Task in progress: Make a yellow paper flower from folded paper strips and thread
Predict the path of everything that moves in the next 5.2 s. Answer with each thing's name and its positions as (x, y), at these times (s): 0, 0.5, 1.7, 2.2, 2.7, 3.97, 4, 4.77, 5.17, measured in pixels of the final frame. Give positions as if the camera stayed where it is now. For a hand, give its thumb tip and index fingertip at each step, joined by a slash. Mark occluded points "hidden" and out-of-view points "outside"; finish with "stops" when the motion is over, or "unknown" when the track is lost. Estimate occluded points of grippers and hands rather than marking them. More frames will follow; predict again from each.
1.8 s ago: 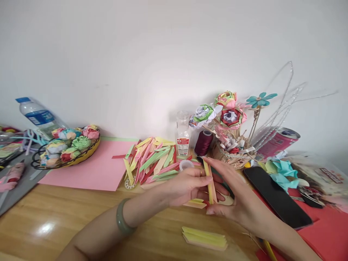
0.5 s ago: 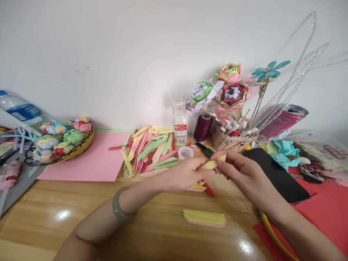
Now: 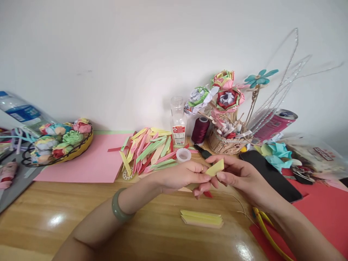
bundle of folded yellow paper strips: (214, 169) (213, 166) (199, 155) (197, 158) (197, 157) (193, 159) (193, 159) (169, 139) (172, 141)
stack of folded yellow and peach paper strips: (202, 219) (202, 219) (193, 216) (213, 169) hidden hidden hidden hidden hidden
stack of folded yellow and peach paper strips: (186, 190) (186, 190) (186, 190) (186, 190) (186, 190) (186, 190) (186, 190) (186, 190) (178, 184)
left hand: (216, 178)/(215, 189) (215, 171)/(214, 185) (205, 158)/(204, 165) (203, 155)/(208, 158) (200, 156)/(208, 151) (195, 155)/(200, 151) (194, 154)/(199, 151) (169, 133)/(175, 135) (175, 135)/(180, 138)
right hand: (213, 172)/(206, 165) (209, 168)/(205, 165) (204, 218)/(196, 218) (217, 171)/(213, 165) (202, 160)/(203, 159) (198, 164)/(197, 162) (199, 164)/(197, 162) (190, 188)/(183, 176) (189, 186)/(186, 186)

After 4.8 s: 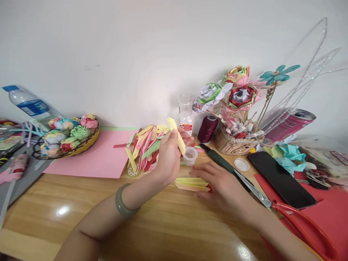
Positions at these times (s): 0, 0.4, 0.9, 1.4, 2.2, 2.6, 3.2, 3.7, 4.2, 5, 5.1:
bundle of folded yellow paper strips: (177, 136) (181, 139) (200, 151) (208, 167) (211, 166) (204, 177) (215, 179) (208, 197) (206, 197) (216, 188) (218, 189)
stack of folded yellow and peach paper strips: (192, 184) (187, 183) (210, 171) hidden hidden hidden hidden hidden hidden hidden hidden
left hand: (177, 130)/(184, 132) (183, 132)/(189, 136) (207, 146)/(212, 155) (216, 154)/(213, 171) (221, 162)/(208, 172) (219, 158)/(217, 182) (221, 188)/(215, 193) (204, 201)/(205, 193) (201, 200)/(202, 187) (225, 194)/(226, 181) (233, 189)/(234, 188)
right hand: (197, 188)/(190, 175) (196, 185)/(193, 185) (221, 174)/(211, 168) (219, 172)/(209, 166) (225, 173)/(216, 163) (232, 181)/(215, 169) (227, 178)/(213, 172) (224, 212)/(208, 191) (223, 205)/(209, 192) (221, 203)/(207, 201) (223, 200)/(209, 199)

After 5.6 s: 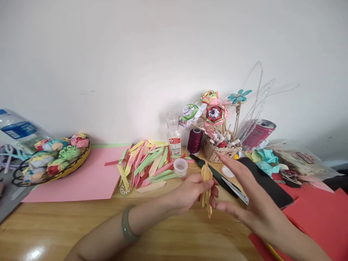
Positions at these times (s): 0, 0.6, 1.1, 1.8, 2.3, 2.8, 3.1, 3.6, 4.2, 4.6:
bundle of folded yellow paper strips: (207, 188) (204, 187) (205, 185) (205, 184) (209, 191) (209, 195) (209, 197) (206, 194) (201, 189) (199, 183)
left hand: (218, 179)/(216, 186) (217, 179)/(213, 185) (219, 181)/(213, 185) (217, 181)/(211, 189) (220, 190)/(217, 195) (221, 193)/(229, 206) (233, 209)/(223, 207) (219, 183)/(213, 194) (214, 175)/(208, 182) (208, 169)/(204, 180)
right hand: (216, 198)/(219, 161) (200, 205)/(202, 161) (204, 202)/(203, 161) (219, 182)/(213, 158) (216, 180)/(209, 168) (217, 184)/(220, 184) (215, 186)/(219, 188) (213, 185)/(211, 167) (203, 203)/(197, 165) (203, 195)/(198, 163)

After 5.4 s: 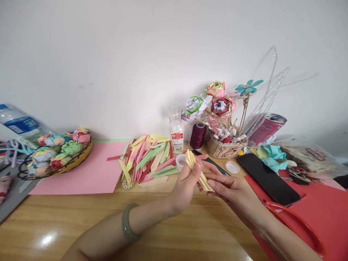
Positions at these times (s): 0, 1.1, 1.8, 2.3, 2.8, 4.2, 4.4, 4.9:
bundle of folded yellow paper strips: (198, 173) (204, 200) (204, 201) (209, 189) (207, 172) (206, 168) stops
left hand: (200, 163)/(208, 166) (200, 201)/(204, 198) (201, 199)/(201, 199) (215, 185)/(224, 180) (217, 165)/(209, 180) (212, 170)/(211, 181) (211, 168)/(211, 179) (211, 170)/(211, 184)
right hand: (206, 182)/(197, 182) (216, 208)/(205, 198) (218, 203)/(212, 203) (213, 202)/(210, 205) (224, 167)/(218, 165) (207, 158)/(201, 159) (208, 156)/(198, 161) (206, 160)/(200, 160)

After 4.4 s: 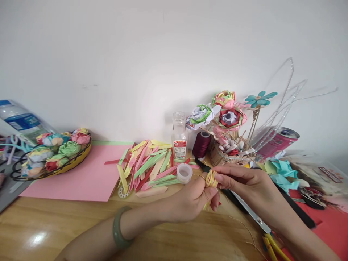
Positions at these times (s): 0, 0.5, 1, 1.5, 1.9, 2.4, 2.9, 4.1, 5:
bundle of folded yellow paper strips: (210, 186) (211, 185) (217, 199) (243, 232) (241, 233) (229, 227) (226, 221) (211, 198) (205, 224)
left hand: (216, 186)/(216, 199) (217, 187)/(215, 204) (226, 207)/(222, 208) (252, 237)/(242, 252) (237, 237)/(232, 239) (222, 227)/(217, 228) (251, 248)/(248, 224) (224, 198)/(220, 201) (202, 223)/(206, 223)
right hand: (214, 173)/(203, 176) (212, 178)/(204, 176) (220, 193)/(217, 193) (248, 222)/(243, 223) (245, 236)/(230, 232) (243, 235)/(237, 237) (232, 239)/(223, 239) (217, 216)/(211, 202) (222, 232)/(207, 223)

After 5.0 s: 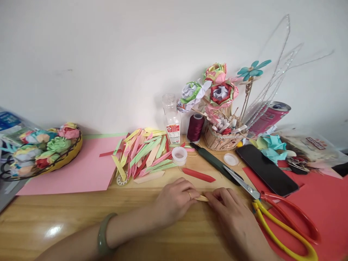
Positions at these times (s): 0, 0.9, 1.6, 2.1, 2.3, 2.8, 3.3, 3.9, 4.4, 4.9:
bundle of folded yellow paper strips: (201, 198) (199, 197) (197, 196) (203, 188) (207, 185) (212, 196) (221, 223) (208, 164) (180, 132) (169, 122)
thin tan thread: hidden hidden hidden hidden hidden hidden hidden (198, 153) (203, 159) (200, 145)
small translucent plastic cup: (179, 156) (179, 156) (179, 156) (179, 156) (179, 156) (179, 156) (179, 156) (179, 156) (179, 156) (194, 163)
left hand: (198, 197)/(202, 197) (193, 196)/(195, 194) (192, 195)/(197, 189) (203, 192)/(202, 198) (208, 181)/(203, 188) (213, 191)/(214, 201) (222, 219)/(231, 234) (218, 169)/(211, 180) (185, 132)/(183, 142) (172, 121)/(173, 131)
right hand: (217, 203)/(204, 197) (219, 208)/(204, 192) (215, 204)/(202, 194) (216, 193)/(205, 193) (224, 175)/(214, 167) (221, 180)/(217, 185) (232, 211)/(232, 220) (241, 175)/(239, 170) (208, 164)/(205, 166) (205, 140)/(203, 145)

